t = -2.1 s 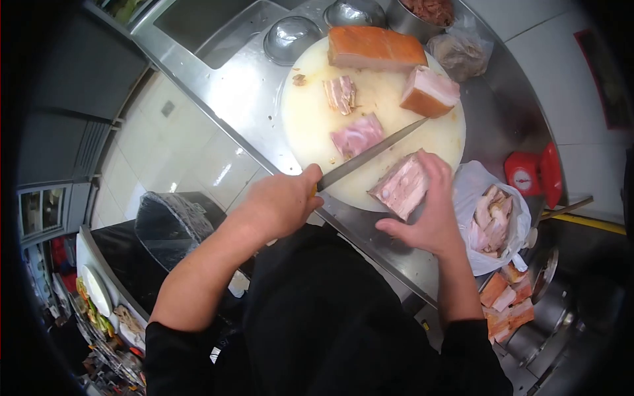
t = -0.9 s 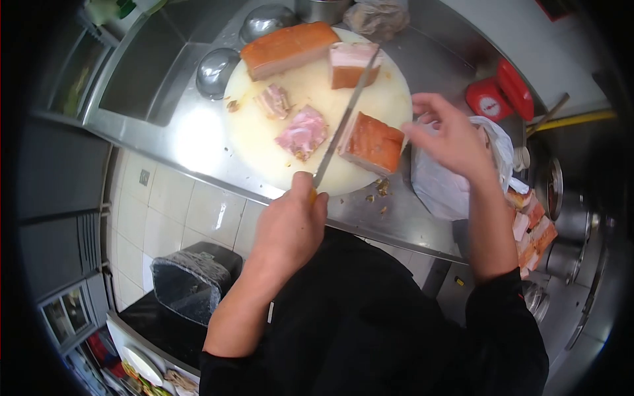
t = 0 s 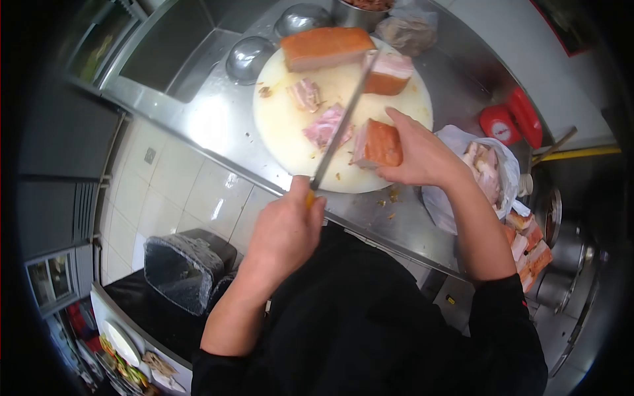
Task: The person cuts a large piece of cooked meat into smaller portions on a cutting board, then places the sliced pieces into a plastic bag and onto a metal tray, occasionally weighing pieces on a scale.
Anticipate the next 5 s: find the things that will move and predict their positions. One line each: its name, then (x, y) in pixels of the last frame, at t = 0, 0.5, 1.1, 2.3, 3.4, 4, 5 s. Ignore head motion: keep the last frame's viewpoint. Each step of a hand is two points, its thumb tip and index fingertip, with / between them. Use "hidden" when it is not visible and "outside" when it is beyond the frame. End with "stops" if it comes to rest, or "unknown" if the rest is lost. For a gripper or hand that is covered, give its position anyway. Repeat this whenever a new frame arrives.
yellow-handled knife: (332, 148) (363, 153) (347, 177) (319, 156) (302, 159) (313, 161) (346, 180)
small pork belly block: (379, 145) (379, 148) (378, 147) (475, 131) (529, 119) (532, 108) (375, 156)
left hand: (320, 202)/(305, 192) (344, 205)/(329, 197) (318, 239)/(304, 232) (292, 204)/(275, 180) (289, 212)/(275, 198) (296, 213)/(286, 194) (325, 244)/(307, 237)
right hand: (383, 166)/(387, 121) (380, 168)/(395, 138) (378, 164)/(392, 136) (486, 131)/(465, 114) (523, 117)/(523, 115) (537, 101)/(536, 97) (377, 149)/(381, 134)

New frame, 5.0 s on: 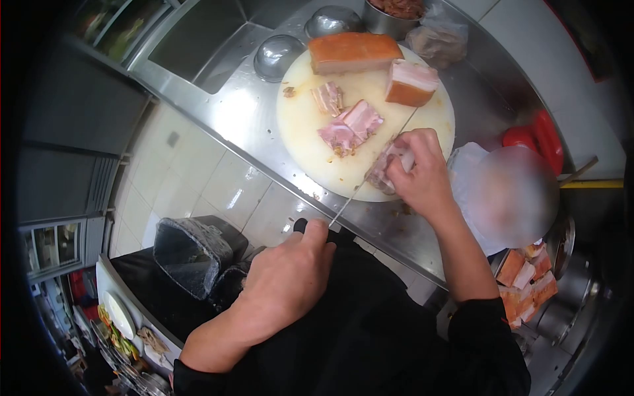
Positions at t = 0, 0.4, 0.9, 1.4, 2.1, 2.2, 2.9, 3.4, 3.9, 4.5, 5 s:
yellow-handled knife: (359, 188) (344, 203) (383, 159) (358, 159) (358, 183) (364, 179) (349, 174) (347, 174) (358, 163) (355, 174) (231, 218)
small pork belly block: (391, 166) (394, 166) (394, 168) (398, 165) (551, 169) (562, 156) (547, 139) (550, 138) (580, 259) hidden hidden
small pork scrap: hidden hidden hidden (326, 199) (326, 199) (326, 199) (326, 199) (326, 199) (326, 199) (326, 199) (305, 182)
left hand: (330, 249)/(313, 239) (312, 270)/(295, 261) (352, 211)/(346, 201) (328, 186)/(320, 169) (325, 225)/(315, 208) (328, 227)/(317, 210) (324, 229)/(315, 214) (323, 229)/(315, 213) (315, 206)/(312, 186) (300, 225)/(294, 206) (220, 268)/(215, 262)
right hand: (394, 160)/(400, 145) (391, 160)/(397, 143) (394, 163)/(400, 146) (383, 179)/(408, 140) (559, 177)/(554, 150) (562, 159)/(560, 140) (543, 154)/(548, 131) (544, 148)/(553, 133) (574, 269)/(585, 258) (539, 274)/(555, 272) (302, 216)/(293, 194)

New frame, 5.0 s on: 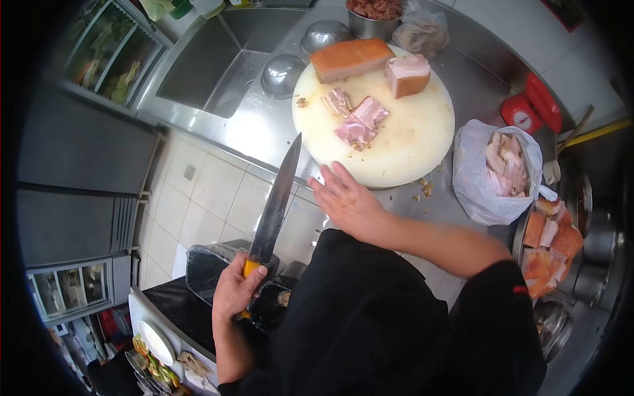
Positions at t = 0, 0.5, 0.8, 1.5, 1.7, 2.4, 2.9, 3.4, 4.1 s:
yellow-handled knife: (270, 220) (274, 217) (304, 182) (436, 198) (483, 196) (340, 200) (332, 175) (380, 126) (365, 157)
pork belly block with brown skin: (408, 76) (408, 76) (408, 76) (408, 76) (408, 76) (400, 75) (397, 135) (405, 137) (395, 135)
small pork scrap: (332, 180) (353, 169) hidden hidden hidden hidden hidden hidden hidden
handful of pork trimmings: hidden hidden (353, 110) (484, 138) (517, 162) hidden hidden hidden hidden
left hand: (265, 267)/(259, 264) (265, 261)/(264, 261) (303, 217)/(300, 221) (433, 222)/(418, 221) (474, 221)/(459, 216) (340, 248)/(334, 243) (324, 231)/(314, 213) (362, 180)/(354, 160) (338, 214)/(326, 208)
right hand: (336, 207)/(324, 189) (343, 181)/(348, 163) (321, 137)/(336, 93) (461, 139)/(477, 126) (515, 160)/(522, 152) (389, 89)/(399, 60) (405, 157)/(406, 100) (415, 157)/(426, 108) (398, 145)/(407, 124)

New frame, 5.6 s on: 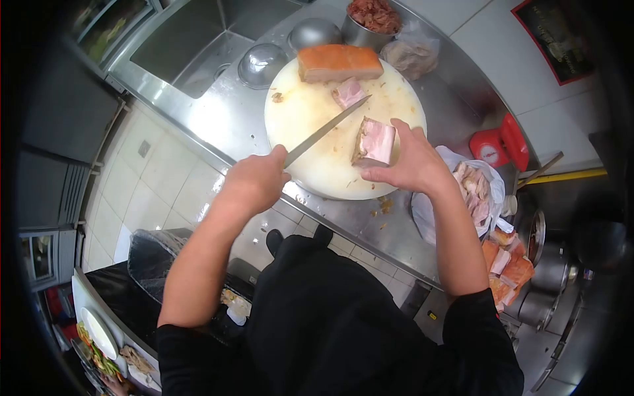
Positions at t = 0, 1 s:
yellow-handled knife: (309, 142) (327, 188)
left hand: (284, 177)/(273, 165) (297, 246)/(282, 238)
right hand: (376, 166)/(394, 117) (371, 146)/(377, 134)

